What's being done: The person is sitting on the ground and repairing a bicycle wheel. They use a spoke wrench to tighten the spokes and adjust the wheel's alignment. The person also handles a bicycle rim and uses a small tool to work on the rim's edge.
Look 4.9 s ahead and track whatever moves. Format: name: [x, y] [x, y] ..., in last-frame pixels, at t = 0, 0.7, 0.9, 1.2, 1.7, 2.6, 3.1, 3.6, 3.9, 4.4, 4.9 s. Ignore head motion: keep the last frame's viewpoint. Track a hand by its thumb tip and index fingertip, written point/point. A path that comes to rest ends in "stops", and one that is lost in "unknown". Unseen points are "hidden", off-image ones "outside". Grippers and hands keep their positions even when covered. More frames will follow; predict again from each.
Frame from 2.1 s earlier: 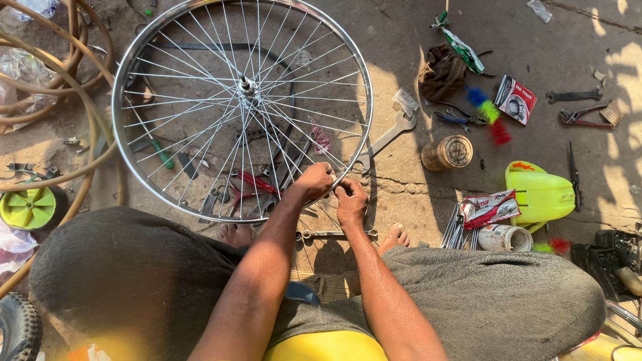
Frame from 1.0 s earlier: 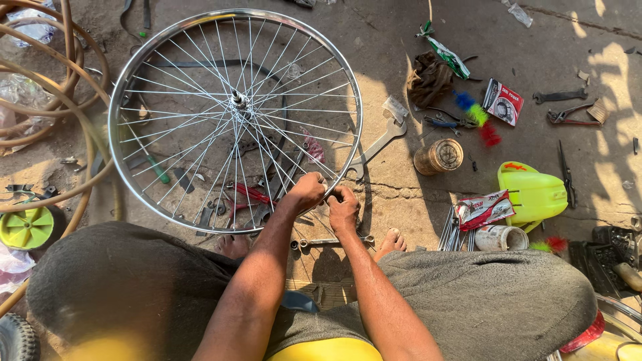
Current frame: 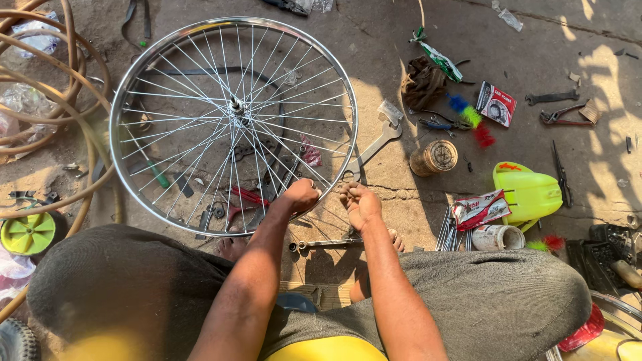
left hand: [315, 197]/[315, 202] [313, 198]/[315, 202] [315, 192]/[311, 202] [316, 196]/[309, 199] [290, 204]/[279, 209] [266, 148]/[265, 147] [309, 190]/[304, 194] [320, 189]/[315, 188] [319, 186]/[312, 186] stops
right hand: [350, 189]/[348, 183] [352, 179]/[355, 179] [350, 180]/[351, 179] [344, 181]/[347, 180] [336, 182]/[338, 183] [331, 190]/[333, 192] [330, 190]/[332, 189] [321, 203]/[325, 199] [321, 202]/[324, 198] [323, 201]/[324, 195] [328, 204]/[329, 197]

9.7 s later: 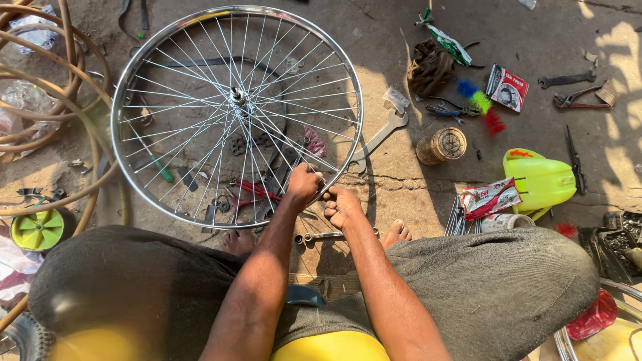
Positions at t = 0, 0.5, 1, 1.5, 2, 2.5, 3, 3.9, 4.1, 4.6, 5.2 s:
silver spoked bicycle wheel: [238, 111] [241, 116] [246, 122] [245, 119] [247, 113] [248, 117] [244, 115] [243, 116] [243, 116] [245, 115] [237, 112]
left hand: [321, 175]/[318, 170] [328, 184]/[327, 182] [331, 185]/[331, 188] [333, 185]/[332, 187] [332, 183]/[329, 186] [332, 180]/[328, 186] [329, 182]/[320, 193] [333, 188]/[327, 191] [332, 189]/[328, 191] [333, 184]/[330, 184] [337, 166]/[332, 176]
right hand: [331, 187]/[331, 189] [336, 189]/[336, 192] [338, 190]/[335, 197] [340, 193]/[339, 197] [336, 190]/[333, 196] [358, 189]/[357, 181] [359, 177]/[362, 175] [353, 174]/[354, 174] [352, 176]/[354, 175] [346, 176]/[348, 176] [347, 179]/[347, 178]

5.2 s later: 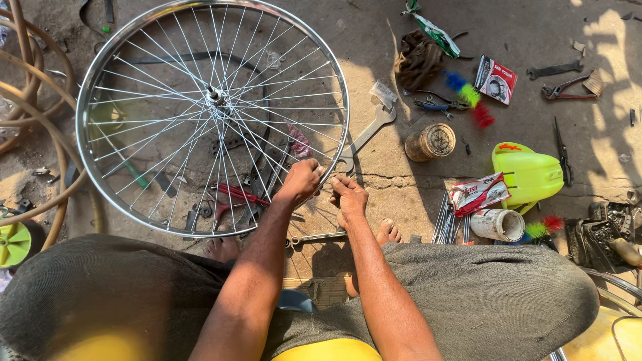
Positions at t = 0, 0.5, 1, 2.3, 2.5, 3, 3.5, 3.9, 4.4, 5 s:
silver spoked bicycle wheel: [214, 111] [214, 122] [215, 121] [217, 119] [218, 120] [218, 122] stops
left hand: [322, 168]/[318, 178] [321, 175]/[321, 181] [322, 175]/[319, 179] [323, 175]/[321, 180] [323, 175]/[321, 180] [321, 180]/[320, 179] [321, 178]/[319, 180] [322, 175]/[319, 180] [324, 178]/[325, 173] [314, 187]/[315, 183]

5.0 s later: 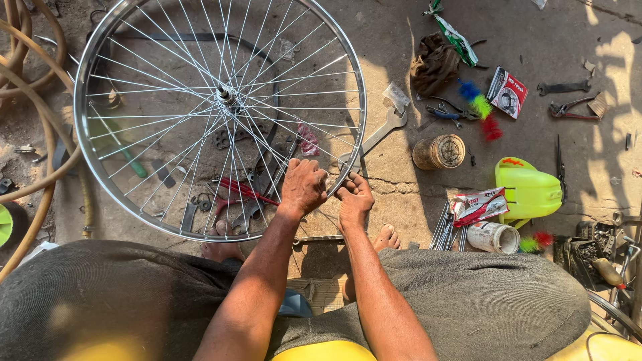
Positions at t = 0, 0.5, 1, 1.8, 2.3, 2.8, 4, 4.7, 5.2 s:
left hand: [321, 186]/[322, 182] [322, 184]/[323, 183] [324, 177]/[324, 178] [326, 173]/[326, 171] [327, 171]/[326, 172] [326, 171]/[327, 168] [331, 179]/[329, 175] [337, 180]/[332, 174] [338, 181]/[334, 173]

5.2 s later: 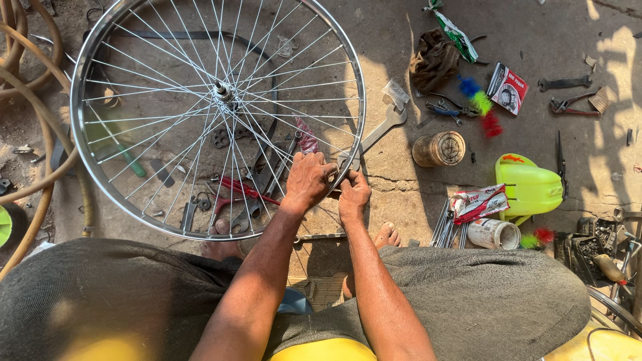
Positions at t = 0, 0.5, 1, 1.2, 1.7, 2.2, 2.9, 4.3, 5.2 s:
silver spoked bicycle wheel: [219, 104] [219, 105] [219, 105] [217, 108] [222, 93] [222, 93] [227, 88] [231, 88] [227, 91]
left hand: [338, 177]/[334, 170] [339, 177]/[334, 170] [336, 172]/[333, 171] [328, 175]/[325, 174] [323, 171]/[323, 170] [325, 172]/[323, 171] [330, 170]/[329, 173] stops
right hand: [342, 177]/[341, 173] [342, 178]/[342, 175] [344, 176]/[342, 172] [338, 175]/[337, 173] [334, 177]/[332, 182] [339, 177]/[334, 180] [332, 180]/[333, 182] stops

